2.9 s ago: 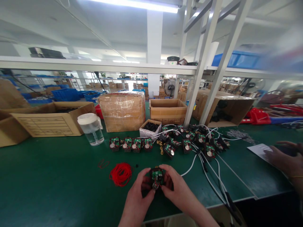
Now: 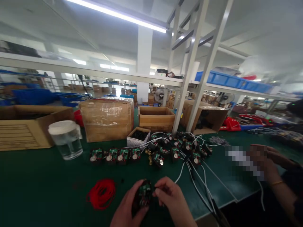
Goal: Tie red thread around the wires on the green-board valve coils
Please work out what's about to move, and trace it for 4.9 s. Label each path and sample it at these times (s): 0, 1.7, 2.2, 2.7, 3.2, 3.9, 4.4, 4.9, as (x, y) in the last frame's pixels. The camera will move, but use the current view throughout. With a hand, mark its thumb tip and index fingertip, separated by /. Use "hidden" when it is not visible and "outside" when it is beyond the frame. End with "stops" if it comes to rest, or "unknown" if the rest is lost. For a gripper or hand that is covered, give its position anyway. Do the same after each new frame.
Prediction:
green-board valve coil with white cable: (145, 194) hidden hidden (145, 192) (144, 194) (144, 191) (142, 194) (165, 180)

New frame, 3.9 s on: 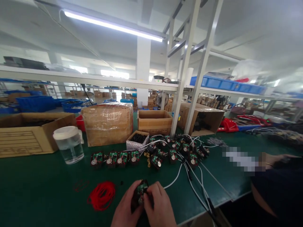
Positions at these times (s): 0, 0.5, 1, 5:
green-board valve coil with white cable: (142, 192) (142, 196) (164, 182) hidden
right hand: (150, 196)/(147, 197) (152, 191)/(147, 188) (185, 181)/(178, 176) unknown

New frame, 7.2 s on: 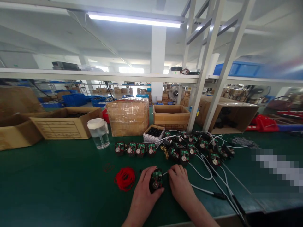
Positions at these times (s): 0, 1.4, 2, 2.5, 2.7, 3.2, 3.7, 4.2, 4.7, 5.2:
short piece of red thread: hidden hidden hidden hidden hidden (123, 167) (154, 185) (151, 184) (159, 183) (157, 176)
left hand: (157, 188)/(156, 169) (132, 172)/(134, 172) (130, 168)/(131, 170) (126, 168)/(130, 172) (126, 167)/(129, 170) (123, 165)/(122, 170) unknown
right hand: (173, 176)/(169, 176) (173, 175)/(168, 174) (174, 176)/(168, 175) (175, 178)/(167, 175) (175, 178)/(168, 175) (176, 178)/(167, 175) (168, 177)/(157, 180) (161, 180)/(155, 186) (166, 184)/(163, 186) (164, 178)/(161, 182)

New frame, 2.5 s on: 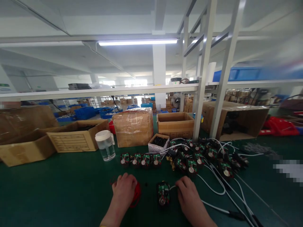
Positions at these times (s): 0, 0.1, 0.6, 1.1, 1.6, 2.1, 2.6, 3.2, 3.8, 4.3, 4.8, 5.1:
short piece of red thread: hidden hidden (128, 180) (160, 201) (157, 199) (166, 199) (163, 190) (162, 184) stops
left hand: (132, 181)/(136, 186) (131, 180)/(135, 184) (129, 179)/(128, 183) unknown
right hand: (184, 192)/(175, 189) (184, 192)/(175, 190) (184, 192)/(175, 189) (174, 191)/(163, 195) (166, 195)/(161, 202) (173, 199)/(170, 203) (171, 192)/(169, 198) (170, 187)/(166, 191) (170, 186)/(166, 189) (170, 185)/(167, 188) (171, 186)/(166, 185) (171, 186)/(167, 185)

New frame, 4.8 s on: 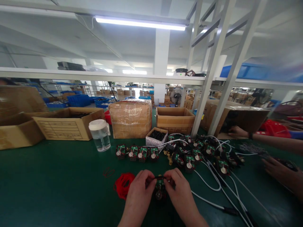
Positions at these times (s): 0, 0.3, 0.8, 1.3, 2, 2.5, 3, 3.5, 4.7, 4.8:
left hand: (153, 181)/(154, 182) (153, 180)/(154, 181) (153, 181)/(153, 181) (152, 180)/(153, 181) (155, 178)/(158, 175) (158, 177)/(160, 176) (155, 177)/(158, 176) (150, 182)/(156, 176) (152, 180)/(156, 180) (152, 180)/(156, 180)
right hand: (168, 181)/(164, 180) (168, 181)/(164, 179) (167, 181)/(163, 178) (167, 181)/(163, 178) (166, 177)/(164, 177) (165, 177)/(163, 177) (167, 176)/(164, 176) (165, 181)/(162, 182) (162, 179)/(159, 181) (162, 179)/(159, 180)

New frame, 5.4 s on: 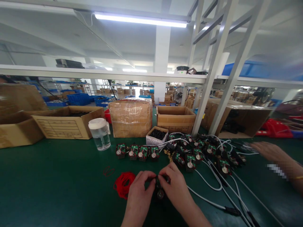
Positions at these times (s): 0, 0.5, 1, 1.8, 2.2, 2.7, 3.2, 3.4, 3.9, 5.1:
left hand: (153, 180)/(156, 181) (153, 180)/(158, 182) (153, 180)/(158, 181) (150, 183)/(153, 175) (151, 186)/(154, 178) (152, 184)/(154, 182) (151, 183)/(155, 186) (151, 184)/(155, 188) (150, 184)/(153, 186) (137, 207)/(141, 204)
right hand: (162, 176)/(159, 178) (167, 174)/(165, 176) (164, 178)/(161, 177) (165, 177)/(163, 178) (161, 178)/(160, 178) (163, 179)/(162, 177) (162, 175)/(162, 179) (164, 174)/(162, 178) (170, 175)/(166, 176) (174, 220)/(173, 223)

